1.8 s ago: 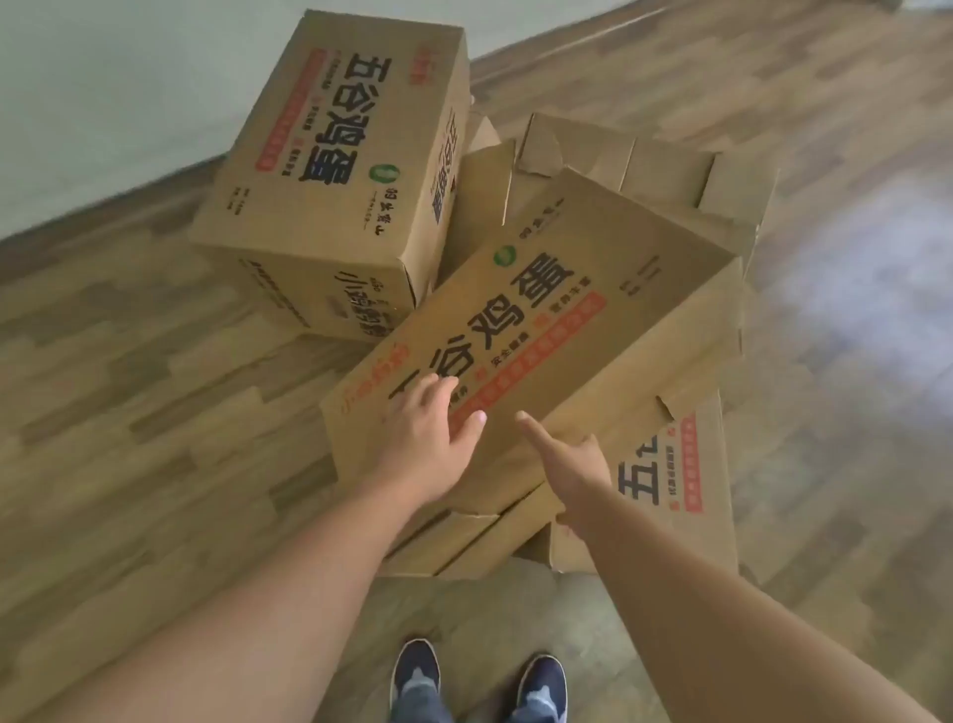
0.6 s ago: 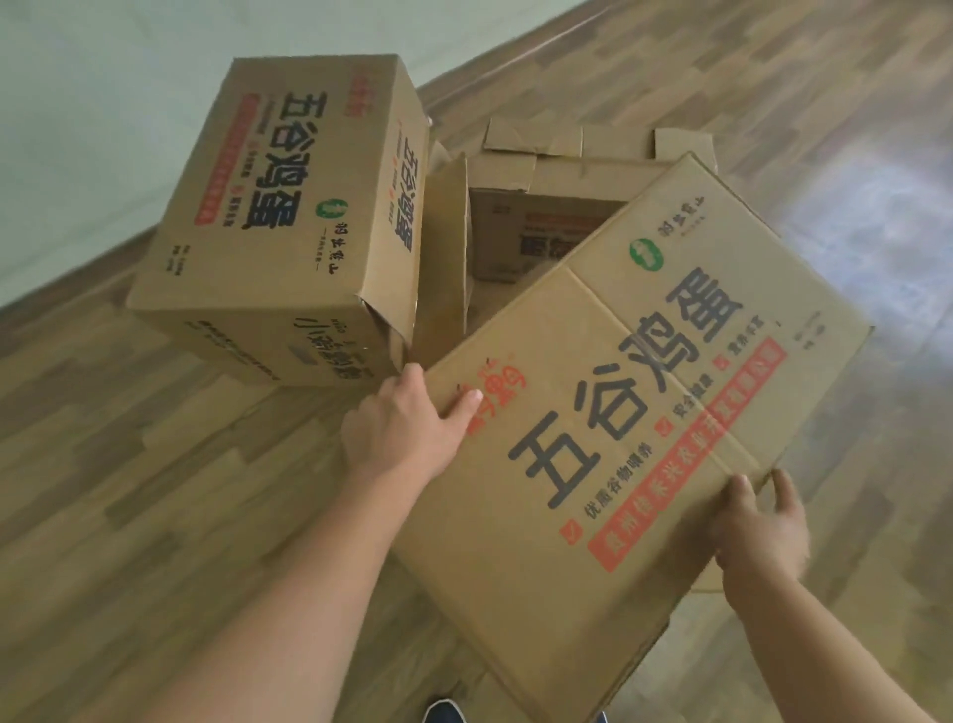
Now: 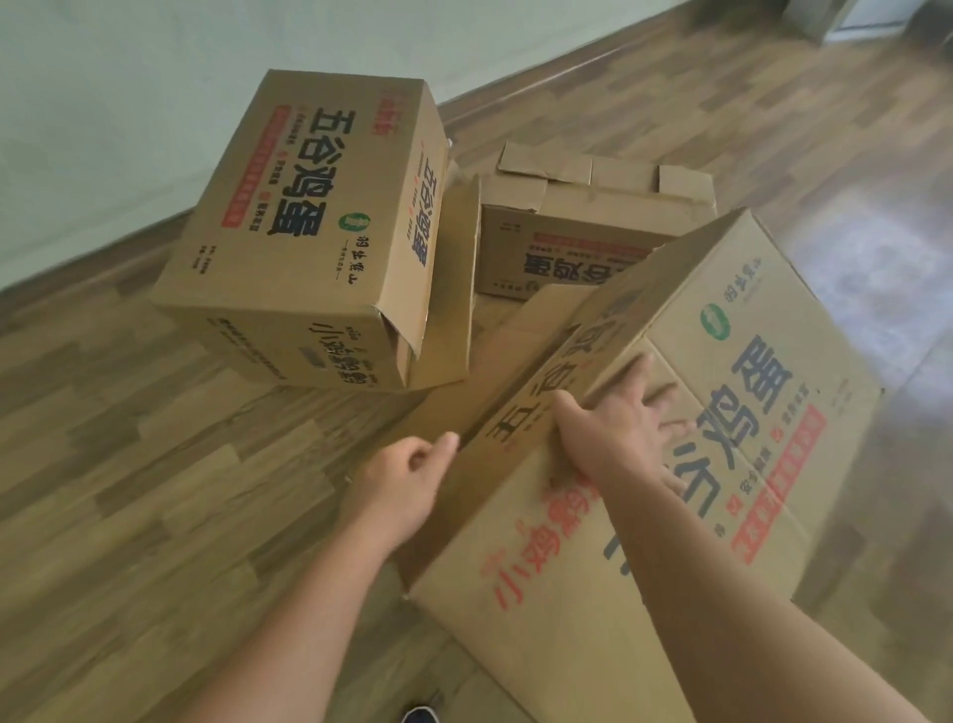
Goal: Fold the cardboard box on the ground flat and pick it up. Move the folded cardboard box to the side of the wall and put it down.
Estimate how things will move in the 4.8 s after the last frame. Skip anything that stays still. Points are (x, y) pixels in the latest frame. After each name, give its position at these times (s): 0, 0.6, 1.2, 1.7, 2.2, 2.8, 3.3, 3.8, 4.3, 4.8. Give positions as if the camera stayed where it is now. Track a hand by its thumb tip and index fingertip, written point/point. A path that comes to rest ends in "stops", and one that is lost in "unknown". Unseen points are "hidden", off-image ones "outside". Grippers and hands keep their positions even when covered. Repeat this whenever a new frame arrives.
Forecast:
brown printed cardboard egg box: (633, 470) (649, 490) (759, 498) (667, 466) (707, 465) (687, 477) (797, 506) outside hidden outside
left hand: (455, 432)/(445, 467) (663, 469)/(611, 514) (859, 511)/(774, 530) (730, 490)/(677, 448) (632, 349)/(648, 267) (668, 460)/(563, 382) (770, 508)/(667, 448) outside unknown
right hand: (560, 392)/(653, 351) (776, 509)/(863, 455) outside (760, 503)/(840, 473) (754, 502)/(834, 474) (748, 507)/(782, 494) (886, 567)/(897, 562) outside unknown

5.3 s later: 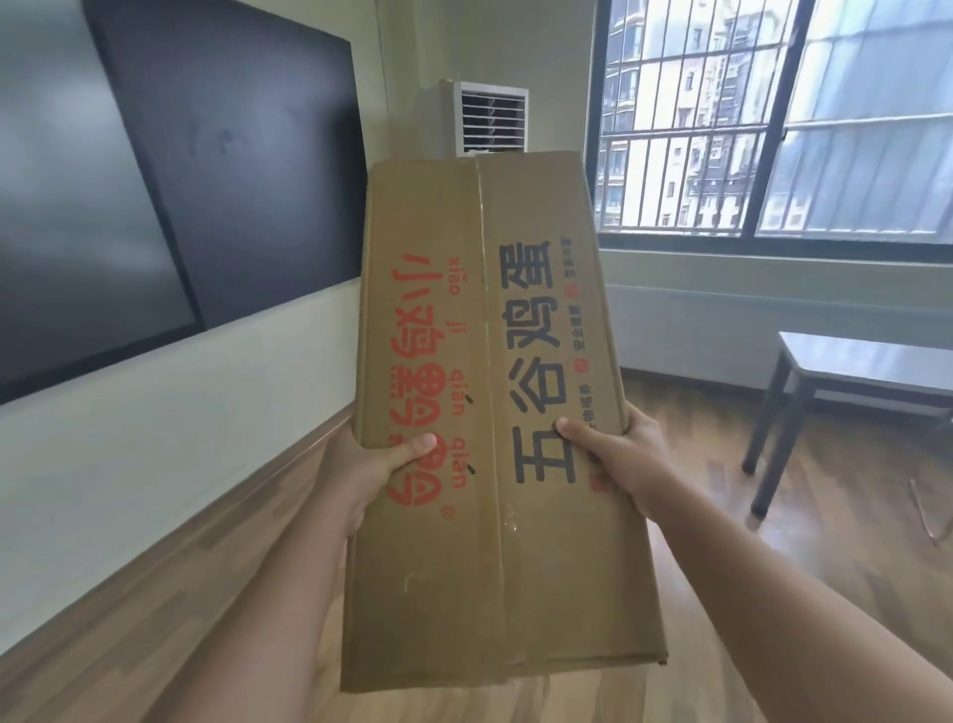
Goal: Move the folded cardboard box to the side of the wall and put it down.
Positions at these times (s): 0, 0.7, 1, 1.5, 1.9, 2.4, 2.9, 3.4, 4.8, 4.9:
brown printed cardboard egg box: (494, 420) (470, 282) (482, 264) (474, 247) (452, 243) (435, 264) (423, 303) (420, 345) (415, 323) (415, 323)
left hand: (441, 437)/(403, 414) (449, 278)/(426, 287) (467, 264)/(445, 271) (459, 254)/(444, 256) (440, 250)/(427, 255) (427, 273)/(416, 282) (420, 310)/(412, 317) (416, 351)/(413, 354) (392, 323)/(382, 333) (385, 314)/(375, 324)
right hand: (558, 421)/(580, 403) (497, 281)/(508, 280) (504, 265)/(512, 265) (490, 246)/(495, 246) (465, 243)/(469, 243) (444, 265)/(445, 268) (431, 301)/(433, 305) (426, 343)/(429, 346) (395, 315)/(391, 314) (388, 307)/(384, 307)

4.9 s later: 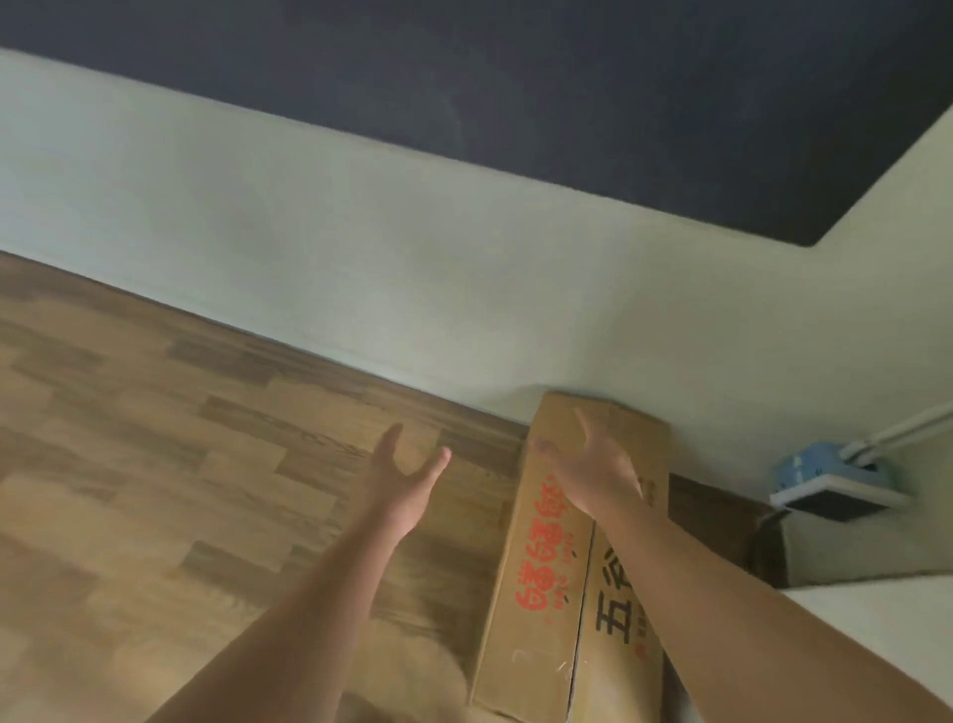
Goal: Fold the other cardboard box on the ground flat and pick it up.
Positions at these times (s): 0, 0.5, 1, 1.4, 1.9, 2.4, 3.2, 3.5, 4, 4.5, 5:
left hand: (445, 440)/(396, 414) outside unknown
right hand: (532, 427)/(580, 398) outside unknown

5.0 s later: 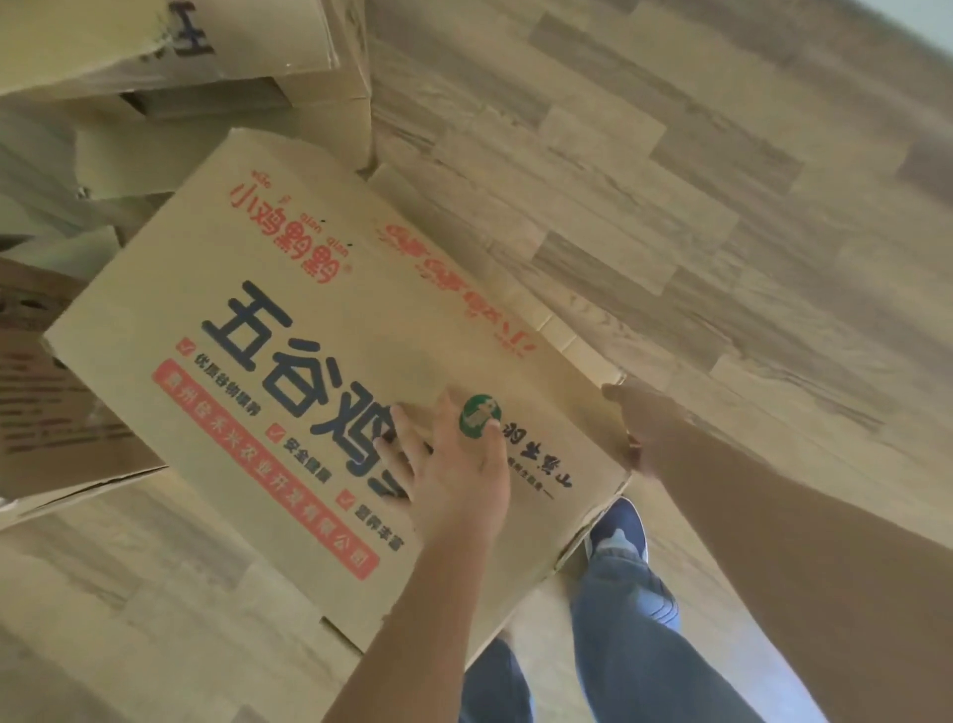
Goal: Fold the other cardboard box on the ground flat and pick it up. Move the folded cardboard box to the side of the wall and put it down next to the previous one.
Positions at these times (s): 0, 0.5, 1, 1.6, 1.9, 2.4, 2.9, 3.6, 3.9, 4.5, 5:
brown printed cardboard egg box: (343, 388) (378, 301) (557, 187) (535, 218) (535, 251) (517, 297) (530, 305) outside hidden hidden hidden
left hand: (488, 417)/(438, 386) (524, 261)/(403, 258) (619, 180)/(531, 192) (515, 386)/(440, 264) (536, 427)/(476, 309) (494, 335)/(403, 311) (528, 333)/(462, 312) unknown
right hand: (602, 388)/(614, 410) (715, 141)/(696, 172) (602, 409)/(626, 443) (711, 333)/(701, 264) (702, 388)/(695, 317) (598, 315)/(654, 268) (652, 325)/(687, 276) unknown

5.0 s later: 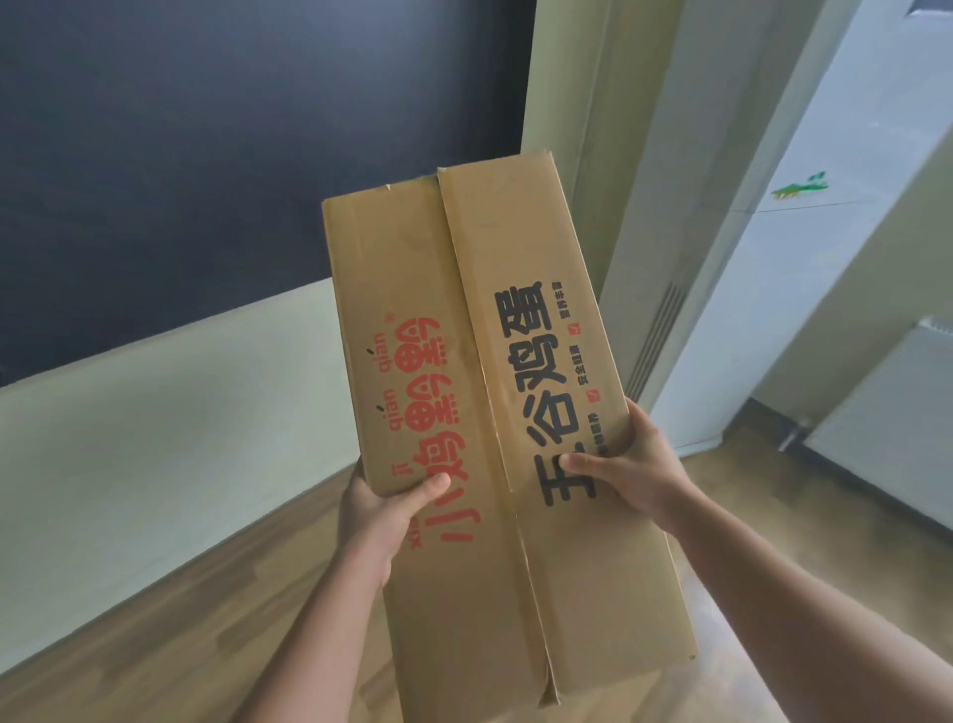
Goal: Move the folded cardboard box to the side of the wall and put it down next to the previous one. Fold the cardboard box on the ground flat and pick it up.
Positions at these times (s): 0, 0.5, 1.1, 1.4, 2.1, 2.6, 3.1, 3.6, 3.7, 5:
brown printed cardboard egg box: (499, 440) (518, 455) (491, 487) (494, 498) (472, 496) (479, 481) (482, 489) (482, 489) (482, 489) hidden
left hand: (450, 476)/(405, 458) (488, 409)/(453, 414) (492, 422)/(466, 446) (488, 444)/(467, 456) (473, 453)/(451, 465) (473, 442)/(454, 457) (425, 415)/(402, 439) (302, 514)/(271, 564) (258, 578)/(222, 642) unknown
right hand: (561, 467)/(595, 409) (555, 402)/(571, 372) (529, 411)/(531, 394) (520, 427)/(524, 417) (501, 434)/(511, 411) (492, 423)/(495, 408) (446, 381)/(446, 377) (321, 432)/(307, 425) (281, 478)/(265, 468) unknown

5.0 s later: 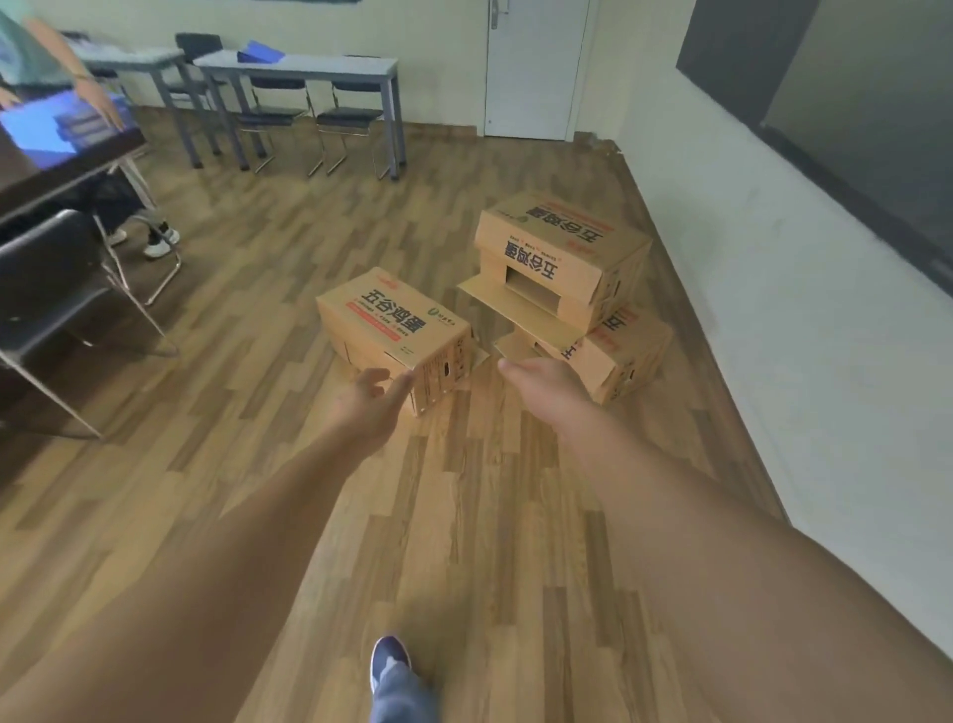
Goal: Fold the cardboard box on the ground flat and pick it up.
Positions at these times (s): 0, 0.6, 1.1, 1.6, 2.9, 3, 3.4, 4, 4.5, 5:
brown printed cardboard egg box: (395, 331) (395, 331) (395, 331) (384, 334) (405, 325) (395, 327) (371, 354) (394, 355) (404, 371) (403, 379)
left hand: (409, 363)/(388, 368) (378, 255)/(368, 269) (416, 287)/(410, 295) (431, 323)/(421, 322) (377, 299)/(370, 305) (373, 292)/(364, 300) (390, 326)/(365, 320) (380, 344)/(382, 331) (388, 337)/(366, 328) (381, 337)/(369, 344)
right hand: (502, 356)/(511, 366) (441, 250)/(456, 275) (457, 284)/(462, 301) (462, 314)/(468, 330) (416, 300)/(419, 302) (404, 315)/(406, 320) (411, 303)/(419, 286) (424, 304)/(425, 302) (407, 328)/(419, 322) (412, 326)/(422, 325)

